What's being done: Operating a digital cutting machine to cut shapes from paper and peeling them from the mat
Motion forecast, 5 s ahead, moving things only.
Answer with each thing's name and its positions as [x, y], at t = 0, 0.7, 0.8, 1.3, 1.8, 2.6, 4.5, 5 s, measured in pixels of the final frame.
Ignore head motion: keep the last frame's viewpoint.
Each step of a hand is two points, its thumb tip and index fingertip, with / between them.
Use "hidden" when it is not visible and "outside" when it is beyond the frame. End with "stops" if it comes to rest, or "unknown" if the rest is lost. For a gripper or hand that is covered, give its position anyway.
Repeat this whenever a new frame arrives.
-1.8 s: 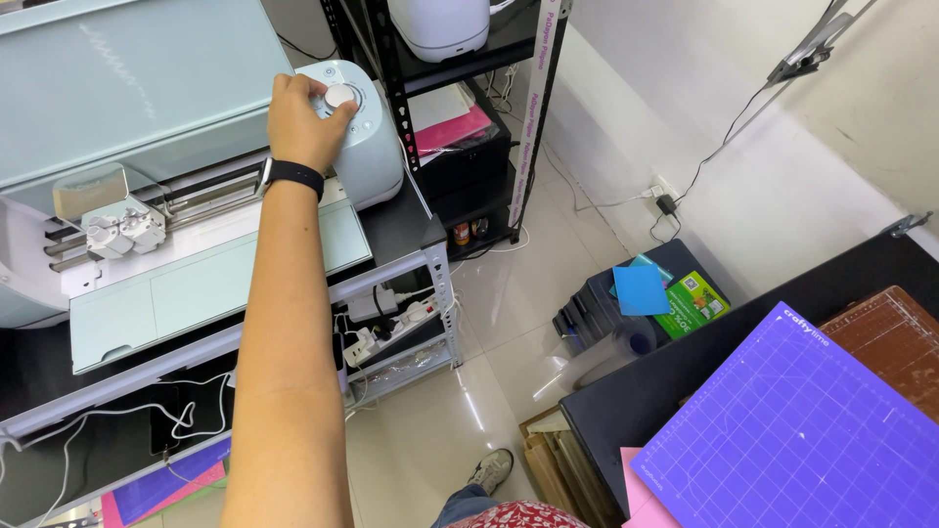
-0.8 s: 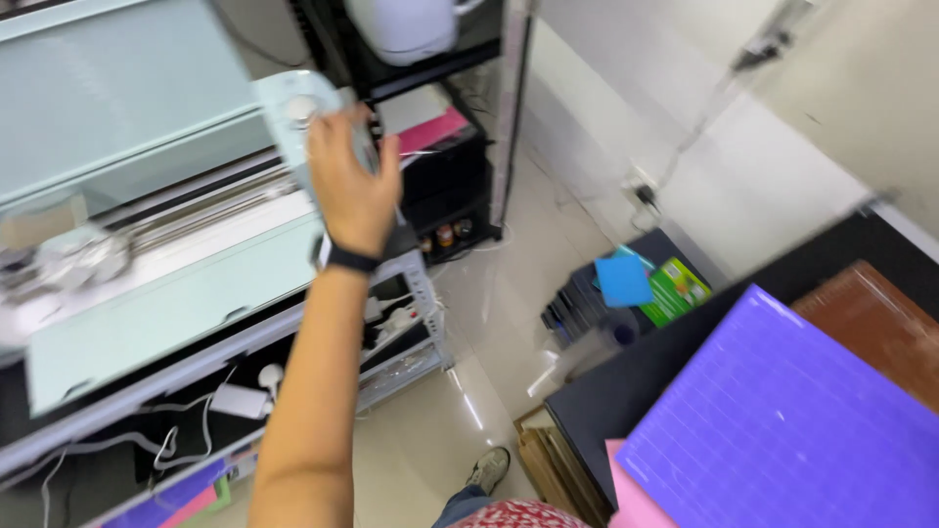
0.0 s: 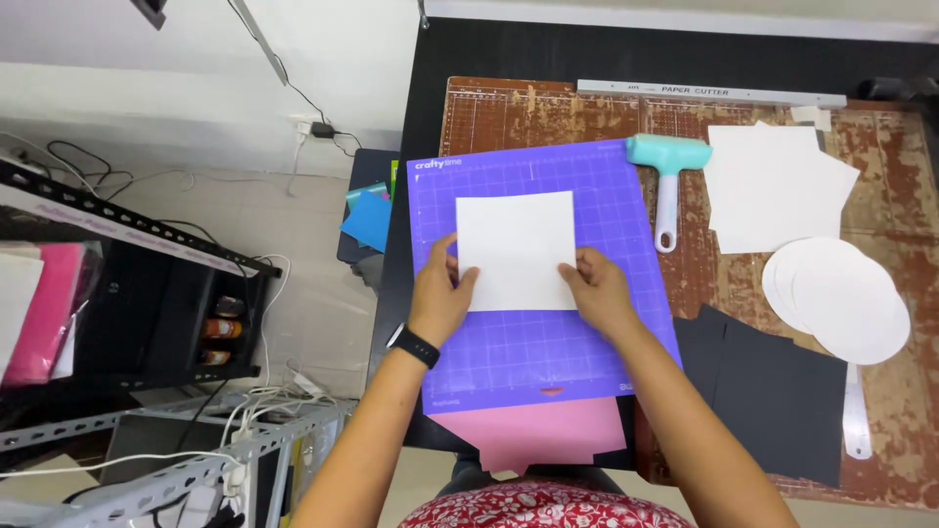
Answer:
purple gridded cutting mat: [540, 271] [540, 271] [540, 271] [540, 271] [540, 271] [560, 264] [292, 448] outside
white square paper sheet: [516, 251] [500, 213] [500, 212] [496, 211] [496, 212] [501, 211] [124, 505] outside
teal roller with white handle: [669, 170] [669, 170] [669, 170] [669, 170] [669, 170] [560, 216] hidden hidden
left hand: [475, 272]/[457, 238] [457, 224]/[454, 218] [456, 222]/[453, 217] [451, 221]/[449, 216] [450, 221]/[448, 216] [468, 346]/[449, 346] outside outside
right hand: [561, 270]/[560, 260] [548, 225]/[545, 214] [547, 225]/[544, 214] [544, 223]/[541, 213] [542, 226]/[539, 214] [591, 244]/[572, 216] unknown

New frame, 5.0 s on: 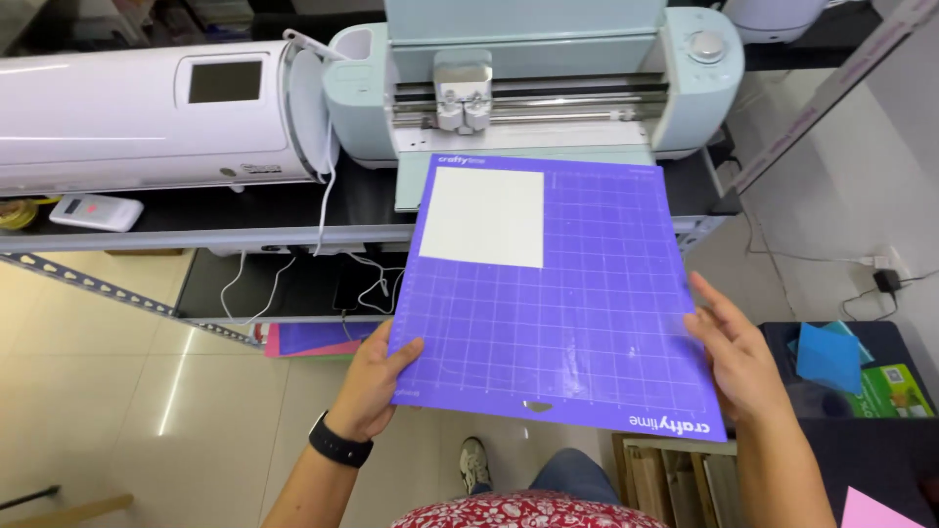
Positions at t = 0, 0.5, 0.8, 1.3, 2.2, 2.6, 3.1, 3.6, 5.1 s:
purple gridded cutting mat: [549, 282] [506, 243] [506, 239] [506, 241] [499, 232] stops
white square paper sheet: [484, 216] [441, 189] stops
left hand: [423, 340]/[428, 319] [383, 294]/[391, 281] [396, 303]/[401, 290] [401, 306]/[403, 292] [337, 197]/[345, 190] [339, 196]/[341, 190] [337, 195]/[337, 193] stops
right hand: [690, 319]/[691, 276] [621, 253]/[616, 225] [637, 186]/[649, 132] [622, 158]/[647, 88] [656, 176]/[666, 187] [664, 180]/[666, 186] [666, 193]/[666, 185] [667, 194]/[666, 187] [659, 146]/[691, 77]

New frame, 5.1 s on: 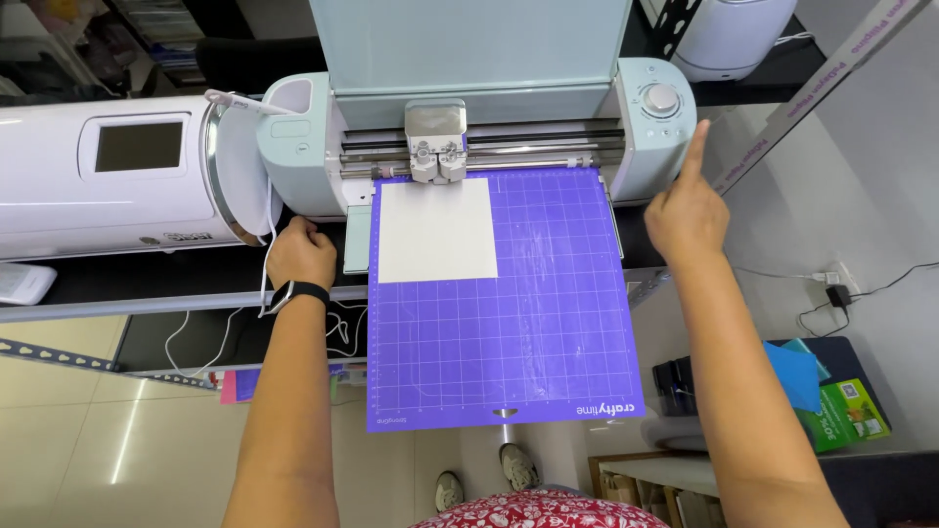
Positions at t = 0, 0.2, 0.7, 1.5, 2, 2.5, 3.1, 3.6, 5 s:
right hand: [672, 196]/[710, 126] [661, 202]/[700, 133] [643, 201]/[666, 130] [646, 211]/[672, 202] [663, 227]/[673, 208] [662, 224]/[662, 213] [407, 156]/[443, 104] [352, 246]/[333, 237] [702, 184]/[708, 167]

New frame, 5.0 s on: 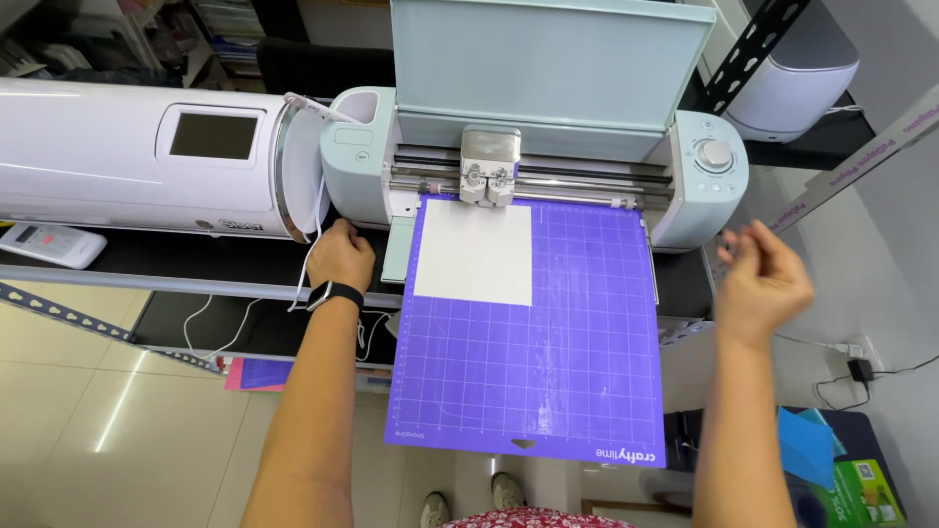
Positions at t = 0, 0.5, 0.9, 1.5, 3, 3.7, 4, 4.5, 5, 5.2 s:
right hand: [747, 238]/[755, 223] [772, 293]/[772, 262] [736, 225]/[731, 249] [729, 234]/[723, 231] [724, 217]/[709, 267] [724, 216]/[705, 262] [724, 220]/[705, 259] [725, 231]/[701, 257] [722, 220]/[698, 256] [708, 219]/[696, 257]

